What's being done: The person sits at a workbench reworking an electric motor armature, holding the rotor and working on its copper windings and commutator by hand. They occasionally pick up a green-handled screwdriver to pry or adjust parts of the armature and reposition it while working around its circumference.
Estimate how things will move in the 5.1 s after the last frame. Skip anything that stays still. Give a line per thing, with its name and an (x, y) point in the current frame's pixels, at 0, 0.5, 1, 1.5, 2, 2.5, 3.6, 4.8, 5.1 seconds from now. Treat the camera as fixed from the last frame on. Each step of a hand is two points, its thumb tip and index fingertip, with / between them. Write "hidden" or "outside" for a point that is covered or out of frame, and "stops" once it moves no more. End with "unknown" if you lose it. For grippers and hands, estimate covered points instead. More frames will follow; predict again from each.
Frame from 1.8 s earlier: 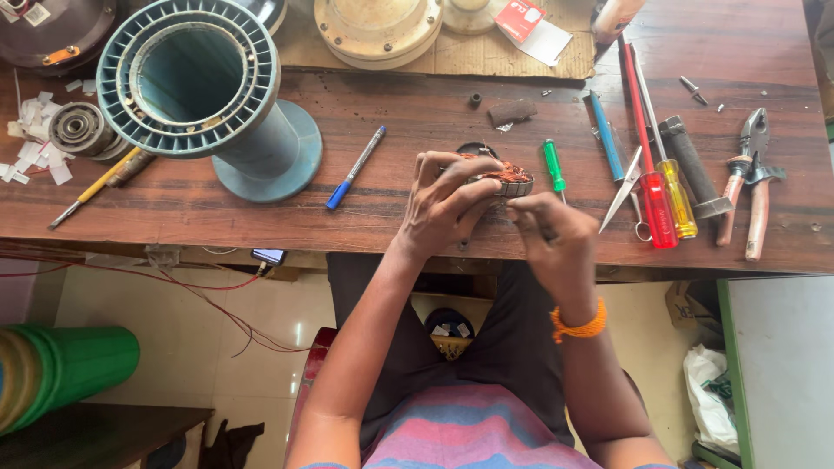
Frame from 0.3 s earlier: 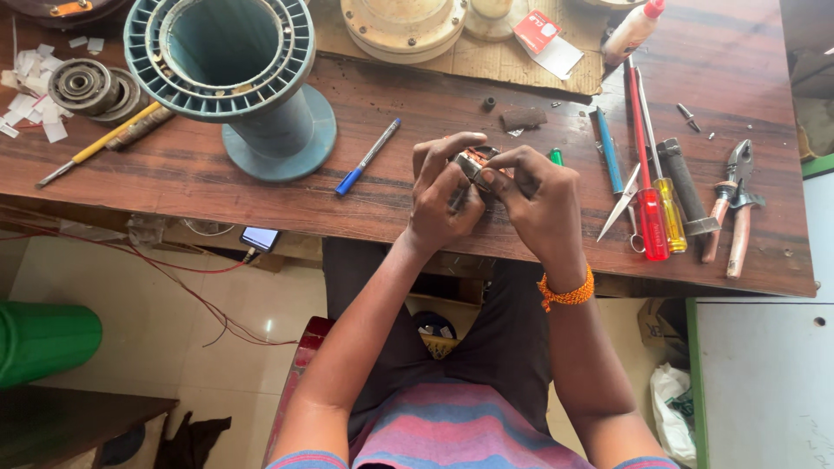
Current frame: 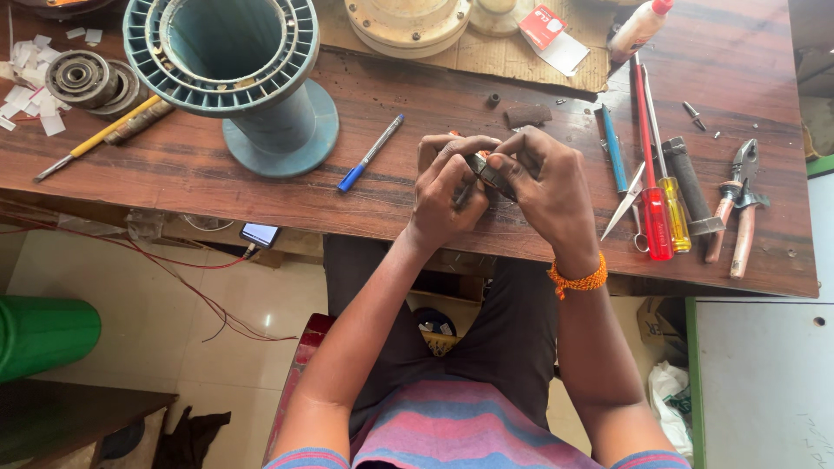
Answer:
copper-wound motor armature: (482, 167) (488, 170) (498, 169) (494, 170) (489, 169) (487, 169) (491, 170) (499, 166) (493, 170)
left hand: (476, 180)/(470, 183) (479, 183)/(475, 178) (510, 193)/(515, 166) (502, 192)/(507, 171) (496, 214)/(511, 206) (479, 204)/(473, 202) (498, 212)/(494, 208) (509, 202)/(514, 166) (502, 202)/(505, 203)
right hand: (492, 158)/(500, 155) (505, 152)/(511, 154) (541, 165)/(547, 166) (510, 203)/(517, 203) (495, 223)/(505, 225) (517, 226)/(526, 219) (519, 222)/(526, 218) (518, 210)/(528, 207) (501, 218)/(510, 218)

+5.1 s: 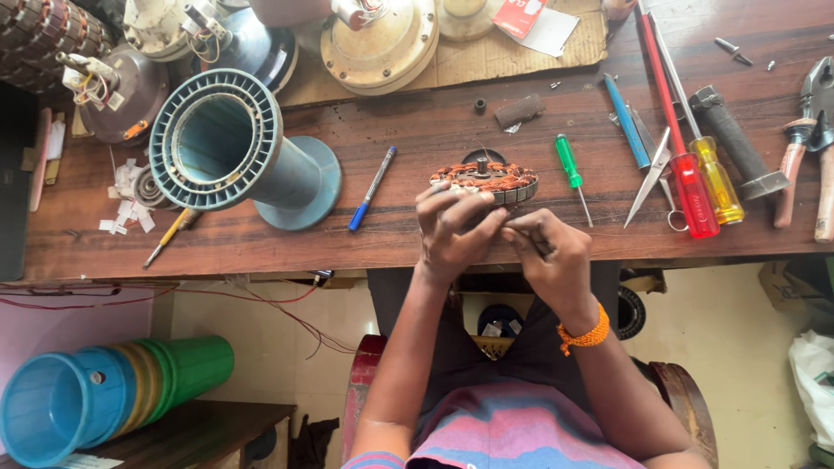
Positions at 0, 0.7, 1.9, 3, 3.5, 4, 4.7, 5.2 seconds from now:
left hand: (501, 212)/(501, 214) (481, 206)/(473, 213) (488, 208)/(476, 218) (495, 203)/(480, 200) (493, 207)/(485, 212) (485, 204)/(470, 209) (495, 204)/(485, 204) (470, 199)/(487, 176)
right hand: (504, 228)/(513, 227) (492, 168)/(494, 161) (519, 217)/(523, 210) (515, 216)/(519, 211) (507, 228)/(513, 224) (484, 174)/(488, 167) (521, 210)/(527, 206) (524, 154)/(526, 148)

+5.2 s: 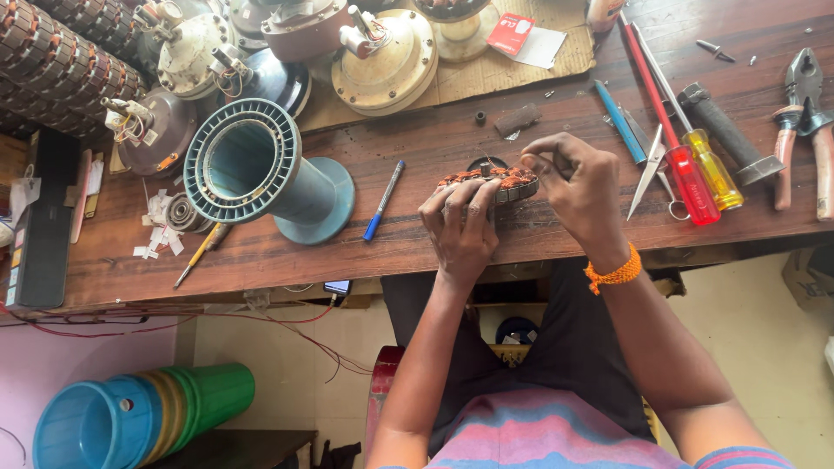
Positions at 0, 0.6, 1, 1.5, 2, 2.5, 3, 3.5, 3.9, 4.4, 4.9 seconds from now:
green-handled screwdriver: (566, 167) (566, 167) (566, 167) (566, 167) (584, 156) (534, 223) (543, 243) (618, 171) (516, 139) stops
left hand: (480, 204)/(495, 180) (468, 210)/(489, 182) (475, 212)/(490, 181) (509, 204)/(488, 184) (511, 203)/(493, 182) (518, 208)/(499, 180) (518, 207)/(501, 179) (513, 205)/(495, 183) (509, 203)/(493, 182) (502, 206)/(495, 184) (507, 213)/(515, 211)
right hand: (529, 158)/(530, 152) (524, 196)/(524, 183) (513, 221)/(514, 212) (530, 218)/(537, 208) (572, 178)/(582, 147) (535, 224)/(558, 204) (548, 235)/(577, 224) (601, 176)/(616, 181) (532, 216)/(535, 205) (521, 230)/(511, 220) (523, 234)/(512, 221)

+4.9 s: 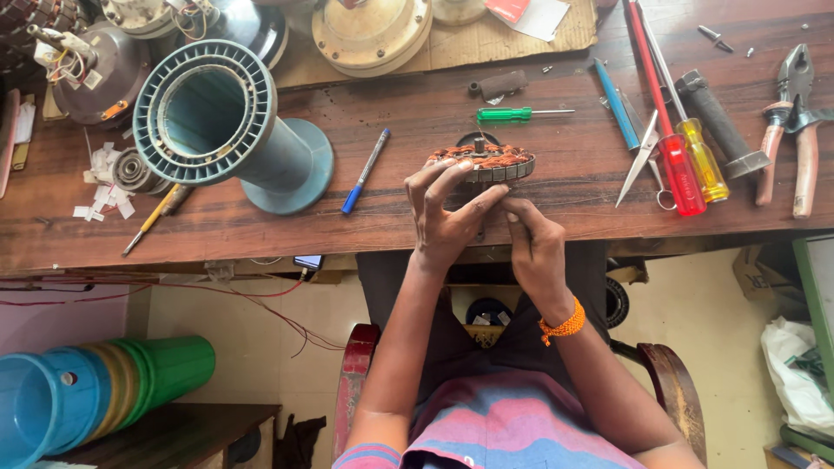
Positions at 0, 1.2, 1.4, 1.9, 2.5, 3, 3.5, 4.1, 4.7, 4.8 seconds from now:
green-handled screwdriver: (519, 115) (519, 115) (519, 115) (519, 115) (519, 115) (532, 121) (614, 83) (575, 195) (567, 188) (546, 205)
left hand: (496, 192)/(506, 190) (507, 188)/(497, 157) (500, 187)/(497, 158) (494, 188)/(492, 153) (506, 183)/(501, 152) (512, 182)/(505, 151) (508, 193)/(499, 150) (508, 193)/(499, 159) (506, 188)/(497, 154) (503, 183)/(498, 151)
right hand: (510, 214)/(500, 200) (519, 159)/(525, 155) (517, 183)/(525, 177) (501, 202)/(506, 203) (536, 163)/(545, 159) (561, 130)/(545, 108) (595, 112)/(619, 75) (542, 192)/(567, 174) (535, 180)/(545, 169) (524, 190)/(530, 185)

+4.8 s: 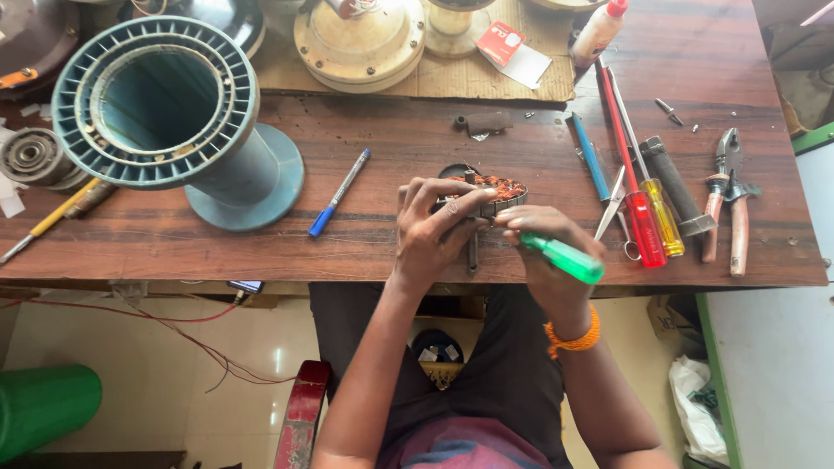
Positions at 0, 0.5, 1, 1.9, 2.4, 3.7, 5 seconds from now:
green-handled screwdriver: (550, 251) (573, 254) (564, 263) (594, 199) (570, 186) (544, 165) (571, 158)
left hand: (487, 221)/(489, 188) (488, 222)/(493, 189) (488, 220)/(491, 188) (491, 221)/(486, 170) (486, 221)/(493, 184) (486, 221)/(485, 187) (487, 219)/(498, 184)
right hand: (510, 230)/(519, 227) (521, 228)/(529, 228) (515, 235)/(521, 235) (542, 200)/(547, 186) (531, 194)/(522, 183) (516, 187)/(510, 171) (524, 181)/(530, 163)

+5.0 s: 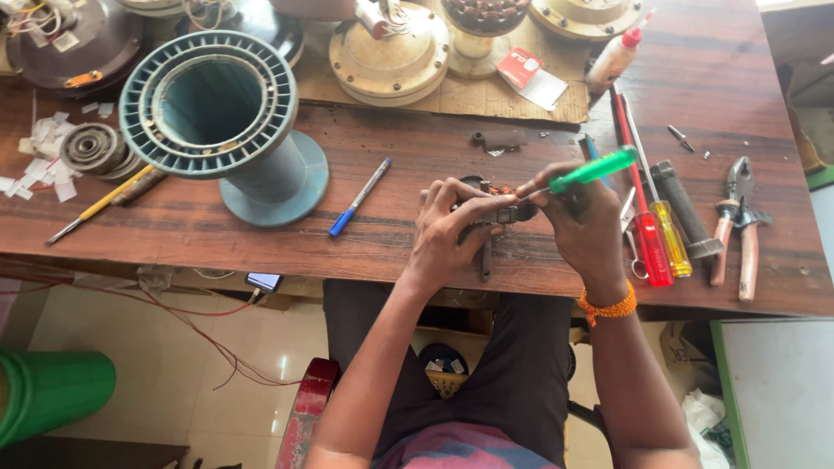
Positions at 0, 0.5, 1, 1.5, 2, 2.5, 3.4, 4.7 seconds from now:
green-handled screwdriver: (581, 175) (587, 248) (565, 274) (584, 248) (582, 257) (575, 265) (582, 257) (602, 198)
right hand: (536, 195)/(542, 178) (538, 231)/(550, 229) (526, 237)/(531, 241) (528, 232)/(542, 231) (531, 231)/(545, 234) (528, 235)/(542, 239) (534, 236)/(547, 235) (551, 204)/(557, 196)

